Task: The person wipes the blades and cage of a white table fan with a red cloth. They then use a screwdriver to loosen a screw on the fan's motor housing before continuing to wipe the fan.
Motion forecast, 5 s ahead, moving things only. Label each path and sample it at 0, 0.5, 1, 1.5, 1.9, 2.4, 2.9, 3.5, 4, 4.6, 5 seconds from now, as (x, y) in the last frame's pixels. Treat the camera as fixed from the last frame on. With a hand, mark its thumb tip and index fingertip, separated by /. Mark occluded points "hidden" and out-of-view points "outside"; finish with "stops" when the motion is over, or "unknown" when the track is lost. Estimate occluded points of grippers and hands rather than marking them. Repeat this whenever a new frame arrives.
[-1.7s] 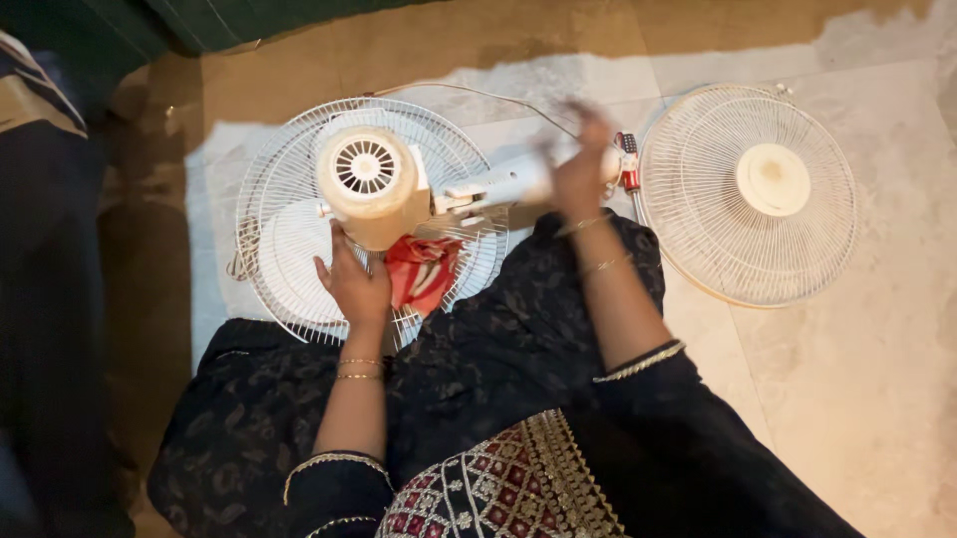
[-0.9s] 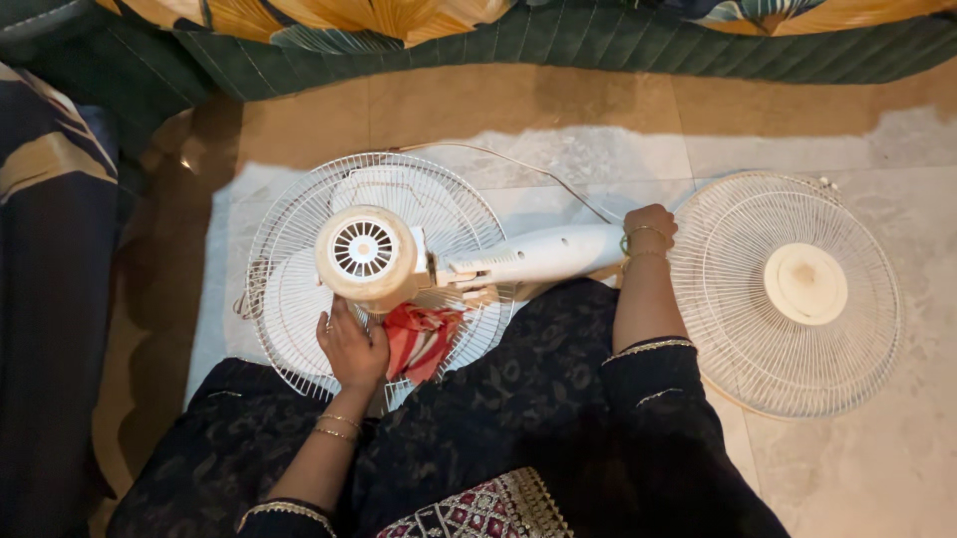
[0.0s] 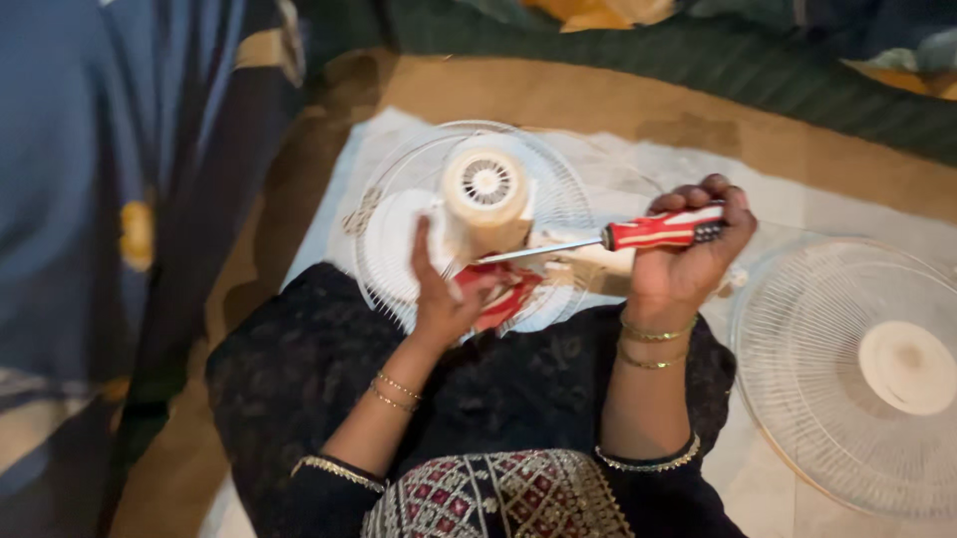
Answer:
flag-patterned screwdriver: (636, 235) (654, 221) (575, 290) (552, 301) (523, 312) (539, 319) (632, 250) (655, 182) (630, 107) (628, 99) (592, 87)
left hand: (491, 284)/(450, 239) (315, 340)/(334, 323) (442, 363)/(454, 338) (443, 362)/(458, 333) (448, 359)/(457, 335) (480, 350)/(482, 330) (500, 325)/(502, 309) (492, 256)/(487, 231) (509, 235)/(486, 163) stops
right hand: (743, 194)/(730, 194) (712, 196)/(680, 198) (683, 220)/(647, 223) (661, 236)/(625, 232) (631, 262)/(594, 253) (649, 288)/(608, 273) (647, 238)/(608, 245) (683, 186)/(630, 185) (660, 109)/(612, 112) (642, 100)/(609, 108) (607, 86)/(583, 98)

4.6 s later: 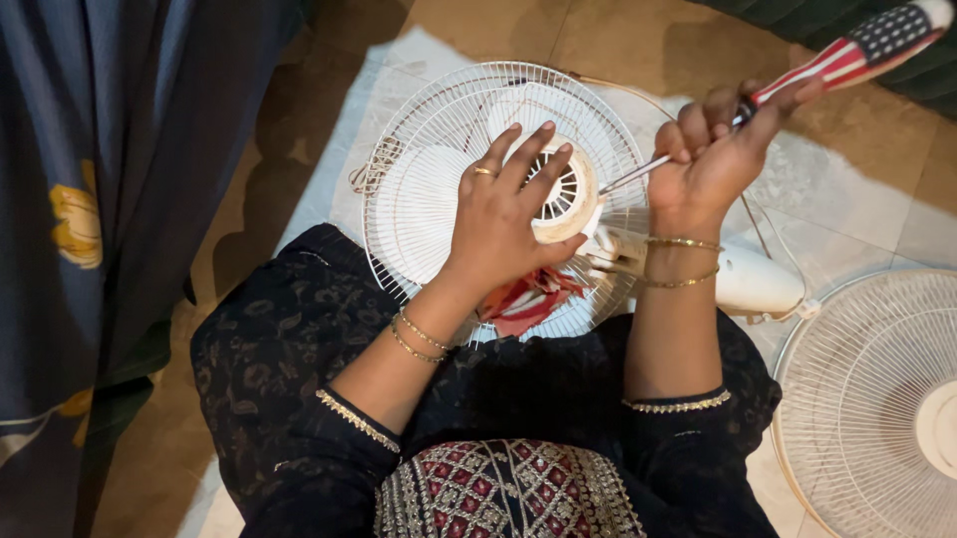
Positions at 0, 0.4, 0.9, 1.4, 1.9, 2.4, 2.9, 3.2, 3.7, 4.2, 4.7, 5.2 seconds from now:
flag-patterned screwdriver: (785, 91) (746, 71) (750, 75) (744, 68) (716, 87) (703, 98) (747, 96) (708, 117) (738, 130) (734, 146) (780, 170) (734, 332)
left hand: (575, 237)/(567, 147) (580, 239)/(571, 151) (579, 240)/(571, 152) (579, 241)/(573, 154) (576, 240)/(570, 153) (574, 240)/(570, 153) (578, 240)/(570, 155) (575, 243)/(570, 153) (577, 240)/(571, 154) (583, 240)/(571, 155) (577, 242)/(568, 156) (517, 267)/(475, 201)
right hand: (799, 91)/(741, 91) (763, 70)/(712, 76) (760, 63)/(714, 73) (759, 54)/(708, 74) (725, 84)/(680, 99) (709, 98)/(665, 112) (759, 94)/(712, 100) (709, 117)/(667, 128) (745, 131)/(697, 134) (736, 149)/(691, 145) (772, 169)/(726, 155) (677, 294)/(672, 274)

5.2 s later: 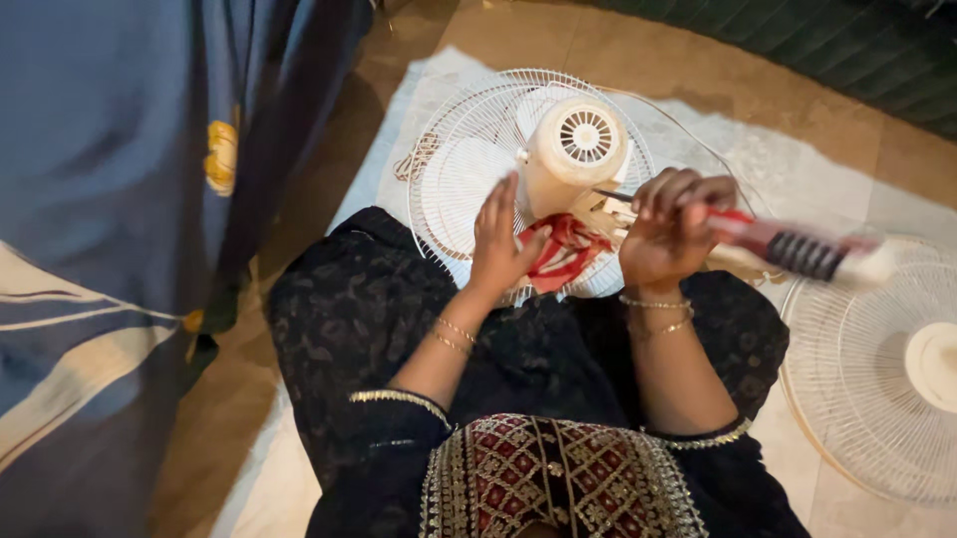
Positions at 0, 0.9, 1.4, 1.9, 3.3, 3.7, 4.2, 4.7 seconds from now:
flag-patterned screwdriver: (740, 232) (535, 284) (568, 272) (602, 205) (602, 199) (592, 225) (618, 216) (642, 230)
left hand: (554, 227)/(519, 171) (523, 201)/(540, 218) (560, 221)/(566, 222) (578, 195)/(538, 116) (577, 190)/(558, 116) (560, 199)/(547, 114) (576, 209)/(538, 117) (573, 196)/(538, 115)
right hand: (695, 204)/(690, 197) (559, 294)/(542, 265) (561, 294)/(564, 235) (621, 255)/(603, 196) (629, 240)/(598, 180) (603, 235)/(577, 199) (640, 261)/(621, 207) (628, 236)/(606, 195)

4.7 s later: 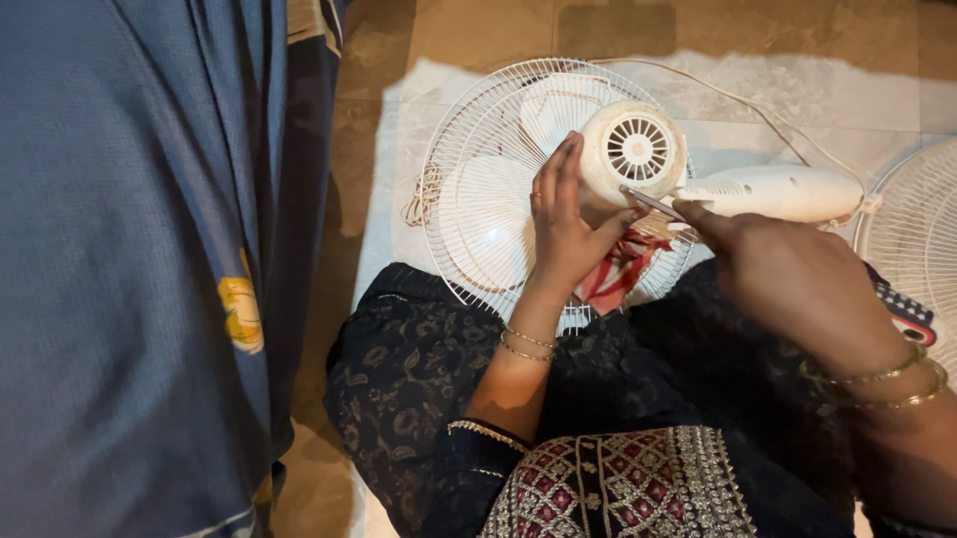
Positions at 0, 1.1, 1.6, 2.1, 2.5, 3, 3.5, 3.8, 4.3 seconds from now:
flag-patterned screwdriver: (748, 247) (768, 254) (760, 251) (757, 249) (759, 255) (763, 256) (769, 267) (737, 281) (775, 271)
left hand: (639, 215)/(577, 140) (643, 220)/(584, 143) (638, 217)/(580, 141) (638, 217)/(582, 139) (637, 219)/(585, 141) (638, 217)/(585, 138) (620, 217)/(586, 137) (631, 225)/(591, 141) (643, 216)/(587, 140)
right hand: (734, 259)/(685, 211) (728, 249)/(683, 195) (723, 249)/(677, 204) (717, 241)/(668, 195) (719, 246)/(673, 203) (722, 249)/(675, 204) (700, 252)/(668, 230) (708, 281)/(676, 240) (744, 270)/(709, 225)

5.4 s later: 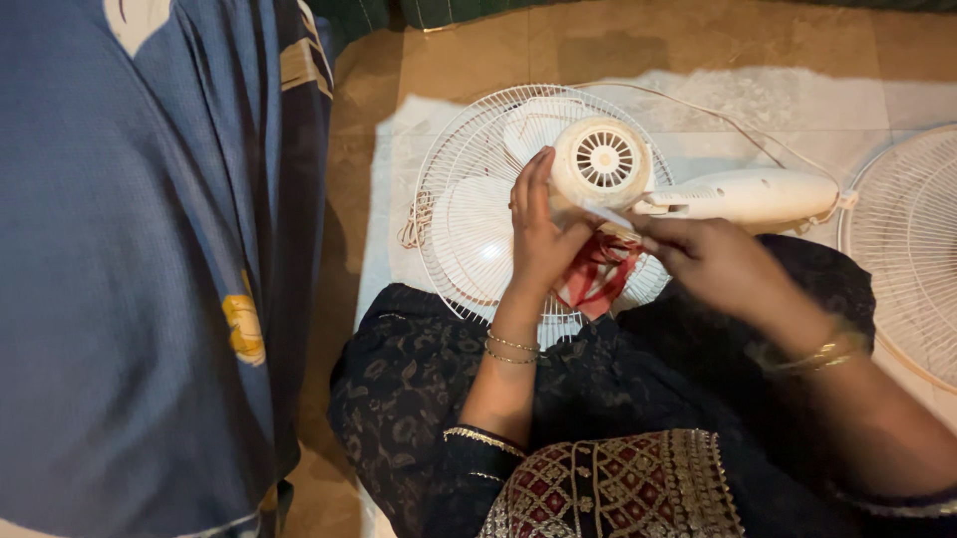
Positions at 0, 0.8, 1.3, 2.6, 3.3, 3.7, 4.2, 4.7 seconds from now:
red patterned cloth: (600, 273) (606, 246) (529, 235) (522, 235) (598, 141) (594, 83) (579, 93) (504, 121)
flag-patterned screwdriver: (658, 235) (700, 243) (935, 182) hidden hidden hidden hidden hidden
white table fan: (598, 182) (597, 175) (597, 175) (597, 175) (590, 168) (561, 169) stops
left hand: (600, 217)/(549, 152) (595, 266)/(579, 236) (502, 254)/(485, 243) (509, 253)/(498, 256) (624, 155)/(597, 106) (638, 97)/(627, 92) (565, 72)/(566, 75) (487, 123)/(488, 106)
right hand: (668, 250)/(641, 216) (735, 186)/(696, 189) outside (819, 254)/(822, 260) (588, 201)/(622, 116) (585, 193)/(591, 144) (571, 206)/(598, 133) (574, 199)/(596, 129)

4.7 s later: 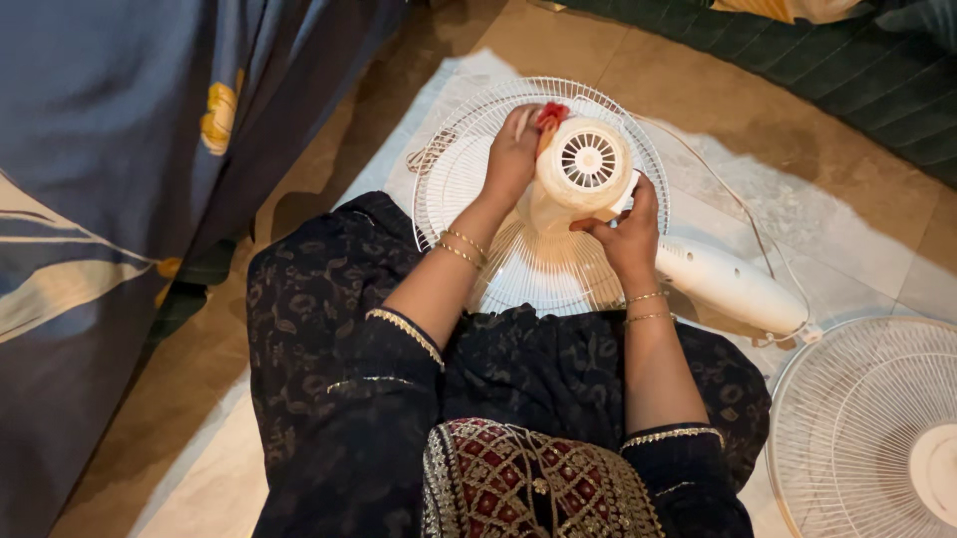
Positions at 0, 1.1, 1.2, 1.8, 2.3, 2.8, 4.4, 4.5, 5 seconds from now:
red patterned cloth: (549, 118) (510, 244) (510, 244) (510, 244) (510, 244) (510, 244) (515, 268) (512, 270) (438, 361)
white table fan: (577, 188) (573, 182) (574, 181) (578, 180) (573, 178) (577, 179) (569, 177) (569, 170) (565, 159)
left hand: (537, 118)/(547, 107) (513, 171)/(510, 149) (521, 159)/(521, 142) (524, 156)/(515, 152) (519, 151)/(517, 150) (487, 173)/(495, 155) (514, 260)/(506, 243) (513, 262)/(504, 242) (430, 355)/(418, 293)
right hand: (570, 223)/(622, 175) (567, 219)/(625, 168) (568, 218)/(627, 167) (571, 218)/(623, 171) (574, 218)/(625, 168) (608, 225)/(677, 167) (578, 214)/(627, 178) (585, 220)/(628, 183) (623, 243)/(657, 208)

